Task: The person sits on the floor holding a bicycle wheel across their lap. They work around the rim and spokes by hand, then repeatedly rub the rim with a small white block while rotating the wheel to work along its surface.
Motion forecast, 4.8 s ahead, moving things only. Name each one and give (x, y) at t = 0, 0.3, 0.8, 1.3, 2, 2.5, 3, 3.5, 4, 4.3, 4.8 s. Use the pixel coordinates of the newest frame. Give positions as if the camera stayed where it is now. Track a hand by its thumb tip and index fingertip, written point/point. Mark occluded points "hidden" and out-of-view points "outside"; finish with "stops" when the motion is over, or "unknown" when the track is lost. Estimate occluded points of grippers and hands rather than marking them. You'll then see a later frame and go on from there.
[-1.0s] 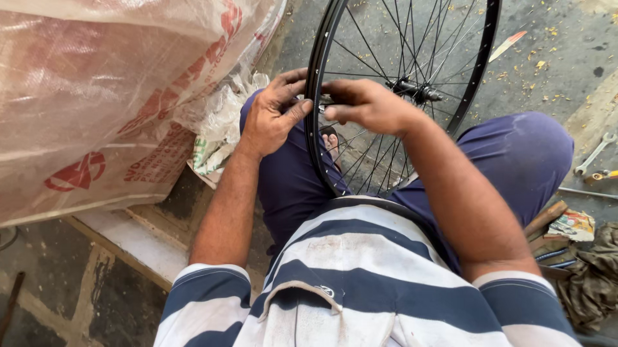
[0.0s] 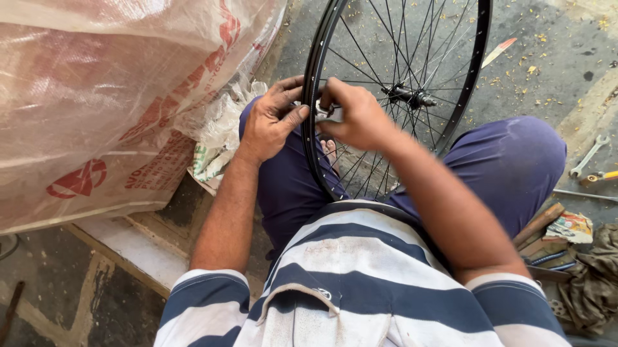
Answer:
small silver-white spoke key: (325, 112) (322, 112) (321, 106) (326, 102) (325, 107) (329, 147) (325, 132) (321, 118) stops
left hand: (307, 109)/(312, 87) (307, 109)/(312, 87) (307, 109)/(312, 87) (310, 110)/(314, 86) (312, 75)/(316, 61) (309, 111)/(312, 101) (303, 122)/(306, 106) (304, 118)/(307, 99) stops
right hand: (323, 122)/(329, 106) (316, 111)/(321, 93) (319, 121)/(322, 108) (322, 113)/(325, 100) (322, 119)/(318, 98) (334, 153)/(334, 140) (323, 120)/(319, 114) (317, 132)/(321, 112) stops

